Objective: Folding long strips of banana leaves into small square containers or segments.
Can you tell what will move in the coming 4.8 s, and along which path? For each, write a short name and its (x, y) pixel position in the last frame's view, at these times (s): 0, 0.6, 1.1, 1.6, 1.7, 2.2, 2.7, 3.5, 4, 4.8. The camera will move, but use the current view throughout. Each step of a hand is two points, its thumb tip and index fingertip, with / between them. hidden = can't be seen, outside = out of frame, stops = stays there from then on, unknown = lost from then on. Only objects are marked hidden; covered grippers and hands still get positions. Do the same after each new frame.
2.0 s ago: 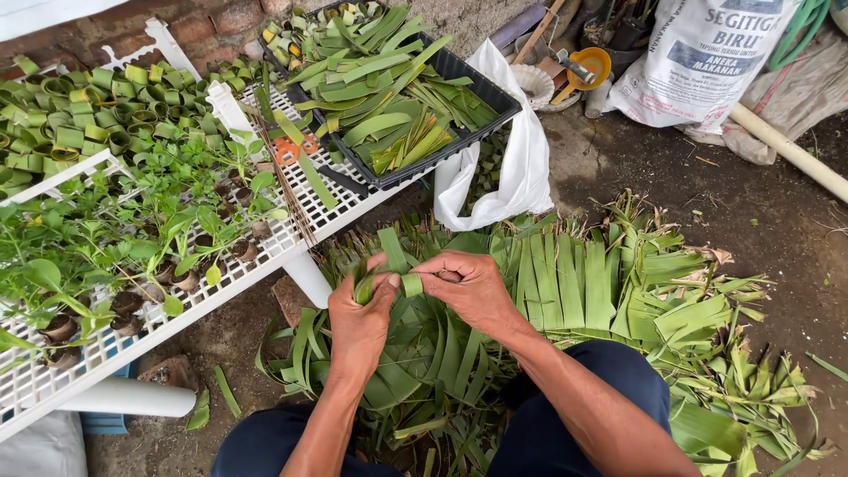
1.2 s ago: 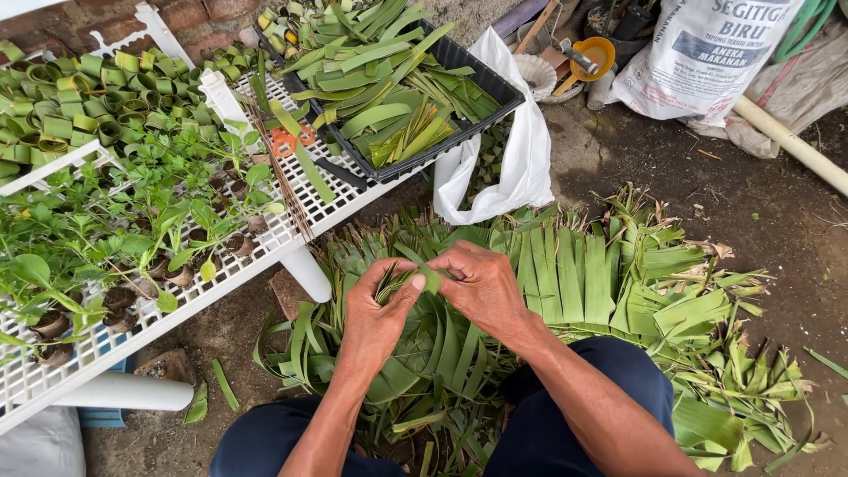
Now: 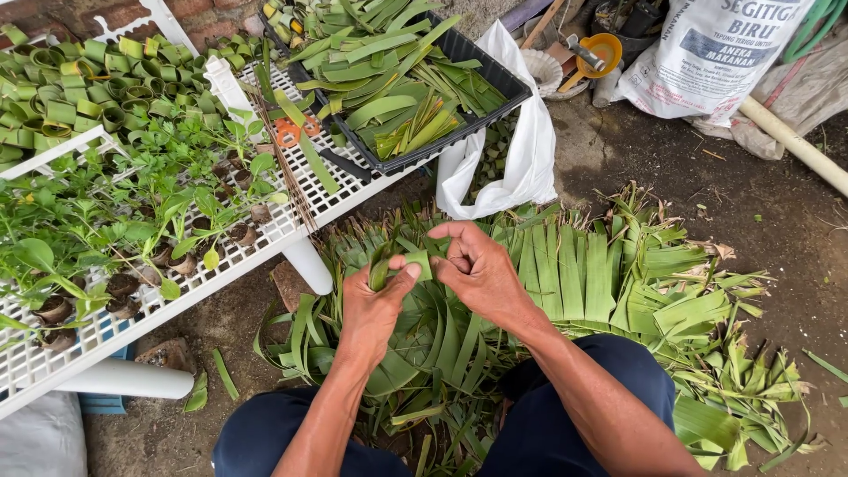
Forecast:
bundle of banana leaf strips: (380, 266) (387, 273) (371, 258) (375, 265) (373, 263) (364, 259) (367, 261) (376, 266) (391, 266) (418, 265)
banana leaf strip: (417, 262) (417, 251) (409, 260) (420, 272) (421, 272) (414, 260) (402, 253) (405, 251) (410, 252) (412, 243)
left hand: (417, 264)/(418, 259) (417, 266)/(417, 258) (407, 263)/(410, 262) (419, 275)/(424, 269) (418, 274)/(424, 268) (413, 270)/(418, 255) (405, 258)/(400, 248) (407, 255)/(402, 249) (407, 265)/(411, 248) (404, 269)/(411, 245)
right hand: (439, 262)/(431, 238) (428, 272)/(429, 274) (426, 251)/(418, 245) (429, 254)/(413, 262) (429, 253)/(413, 261) (432, 249)/(419, 249) (424, 260)/(418, 241) (420, 272)/(418, 263) (427, 271)/(421, 262) (416, 266)/(417, 255)

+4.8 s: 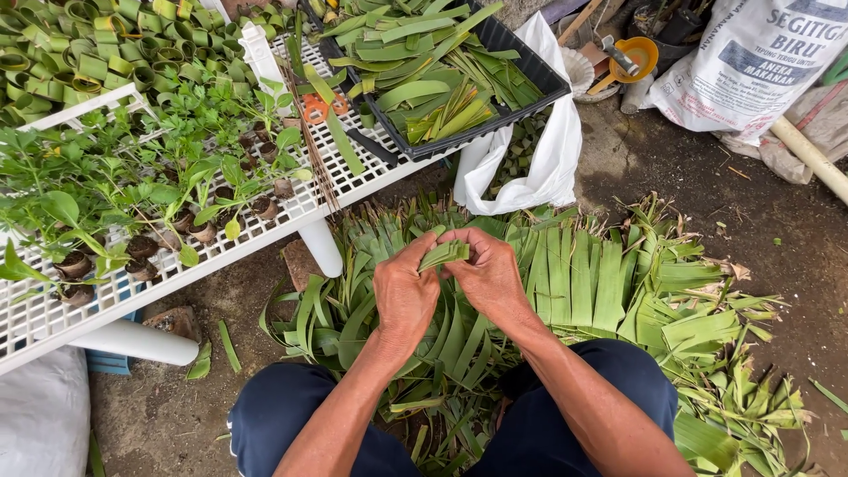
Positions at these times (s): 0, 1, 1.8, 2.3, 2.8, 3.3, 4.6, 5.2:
bundle of banana leaf strips: (441, 256) (403, 249) (406, 251) (411, 255) (448, 267) (425, 260) (89, 146) (314, 200)
banana leaf strip: (437, 233) (436, 250) (440, 260) (439, 244) (445, 244) (433, 233) hidden hidden
left hand: (426, 259)/(436, 236) (431, 258)/(431, 256) (436, 271)/(432, 268) (439, 258)/(439, 253) (429, 265)/(445, 258) (421, 257)/(430, 249) (139, 144)/(145, 127) (325, 197)/(333, 177)
right hand: (440, 257)/(442, 246) (453, 255)/(448, 253) (451, 266)/(449, 263) (453, 252)/(450, 251) (452, 265)/(459, 239) (484, 224)/(480, 212) (508, 231)/(505, 221) (511, 215)/(509, 209)

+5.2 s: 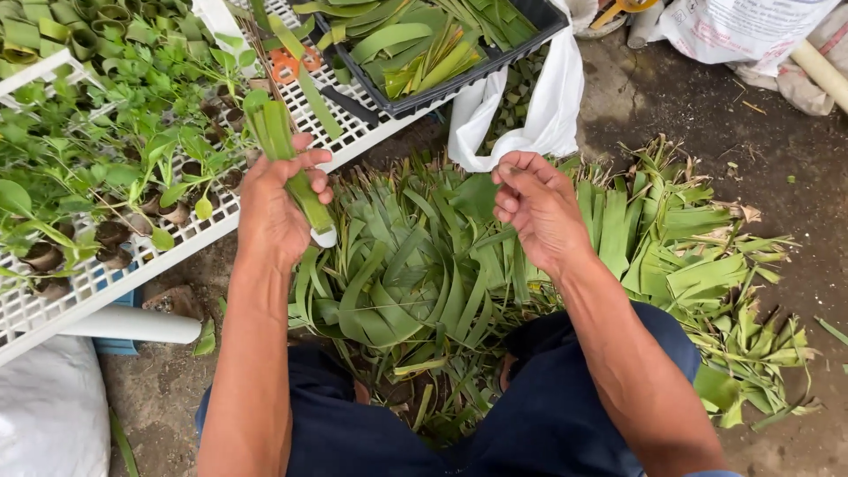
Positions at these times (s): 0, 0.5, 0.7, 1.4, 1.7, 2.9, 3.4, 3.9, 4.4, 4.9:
bundle of banana leaf strips: (288, 166) (242, 188) (217, 209) (341, 192) (350, 189) (207, 197) (197, 196) (145, 222) (160, 212) (260, 189)
left hand: (298, 162)/(306, 138) (249, 164)/(276, 169) (198, 180)/(249, 184) (336, 162)/(369, 171) (342, 153)/(380, 163) (152, 177)/(240, 176) (139, 174)/(231, 166) (71, 207)/(175, 187) (87, 192)/(191, 174) (286, 181)/(306, 185)
right hand: (503, 170)/(501, 163) (509, 152)/(510, 153) (539, 153)/(544, 153) (717, 227)/(711, 231) (740, 240)/(746, 250) (455, 182)/(453, 179) (370, 186)/(367, 182) (309, 178)/(294, 162) (320, 162)/(307, 152) (392, 185)/(378, 174)

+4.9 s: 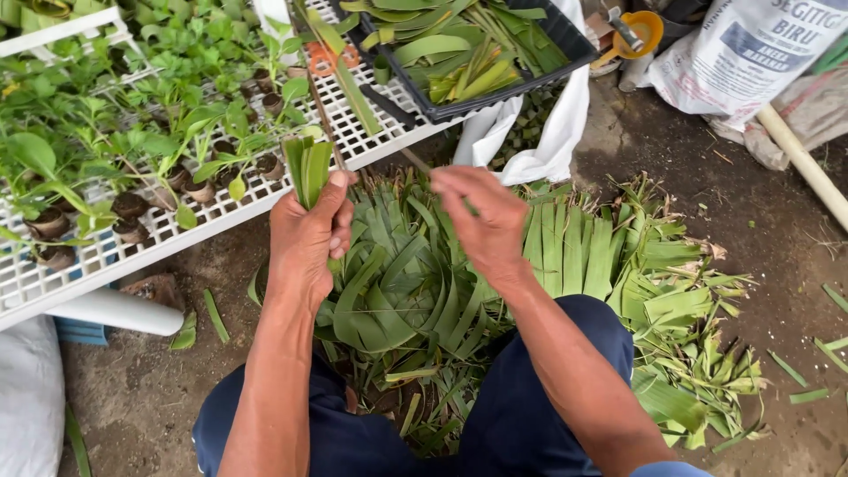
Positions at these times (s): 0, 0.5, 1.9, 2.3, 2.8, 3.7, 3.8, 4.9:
bundle of banana leaf strips: (311, 179) (344, 189) (372, 176) (443, 243) (402, 233) (450, 207) (450, 192) (424, 202)
long thin stick: (416, 162) (382, 216) (407, 167) (482, 211) (490, 203) (531, 295) (577, 169) (492, 186)
left hand: (340, 174)/(354, 180) (374, 203)/(369, 194) (413, 187)/(411, 171) (448, 261)/(456, 257) (421, 251)/(402, 223) (463, 209)/(468, 229) (466, 197)/(472, 211) (448, 199)/(451, 199)
right hand: (441, 188)/(433, 175) (399, 226)/(381, 220) (447, 259)/(424, 237) (502, 188)/(486, 173) (595, 149)/(585, 136) (589, 165)/(574, 148) (577, 166)/(565, 146) (502, 199)/(491, 178)

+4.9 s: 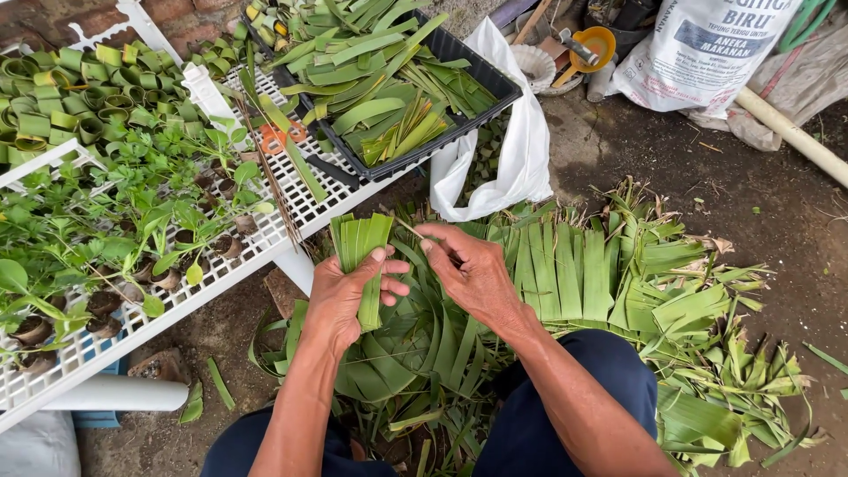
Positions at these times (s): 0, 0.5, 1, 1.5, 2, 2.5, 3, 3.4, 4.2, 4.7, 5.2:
bundle of banana leaf strips: (364, 258) (370, 260) (375, 260) (373, 260) (374, 262) (373, 262) (369, 263) (367, 261) (375, 269) (375, 268) (378, 281)
long thin stick: (419, 236) (419, 243) (425, 250) (422, 253) (418, 257) (416, 263) (417, 271) (414, 274) (416, 270) (416, 271) (406, 280)
left hand: (384, 252)/(393, 250) (389, 251)/(395, 256) (399, 251)/(402, 259) (395, 252)/(400, 262) (396, 255)/(402, 266) (394, 256)/(400, 267) (387, 256)/(395, 267) (386, 255)/(394, 266) (397, 263)/(404, 273) (397, 265)/(403, 277) (389, 286)/(392, 302)
right hand: (432, 246)/(415, 229) (427, 248)/(414, 244) (416, 254)/(407, 242) (412, 254)/(399, 242) (411, 257)/(399, 244) (413, 263)/(399, 252) (416, 272)/(404, 267) (406, 272)/(392, 266) (406, 265)/(399, 246) (402, 264)/(397, 249) (401, 280)/(393, 277)

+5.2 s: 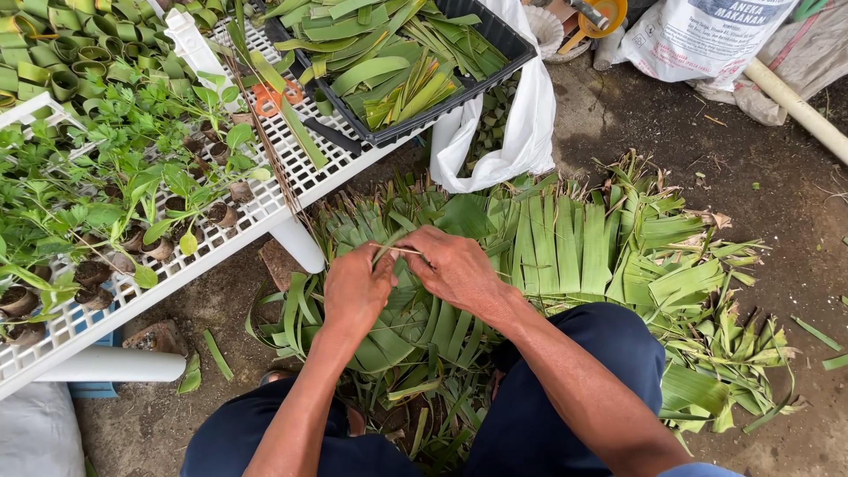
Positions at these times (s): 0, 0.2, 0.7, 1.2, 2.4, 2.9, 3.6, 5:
bundle of banana leaf strips: (383, 253) (384, 260) (388, 276) (435, 284) (420, 236) (364, 293) (403, 309) (417, 356)
long thin stick: (413, 252) (443, 266) (452, 263) hidden hidden hidden hidden hidden
banana leaf strip: hidden hidden hidden hidden (462, 233) (379, 280) (435, 295) (465, 347)
left hand: (394, 259)/(397, 274) (394, 296)/(394, 294) (395, 256)/(405, 262) (456, 291)/(465, 291) (438, 232)/(439, 225) (377, 279)/(388, 292) (438, 295)/(427, 309) (465, 360)/(455, 365)
right hand: (408, 252)/(399, 248) (407, 268)/(404, 270) (403, 241)/(393, 241) (479, 187)/(468, 195) (514, 232)/(522, 220) (491, 259)/(492, 238) (531, 263)/(527, 240) (475, 297)/(456, 297)

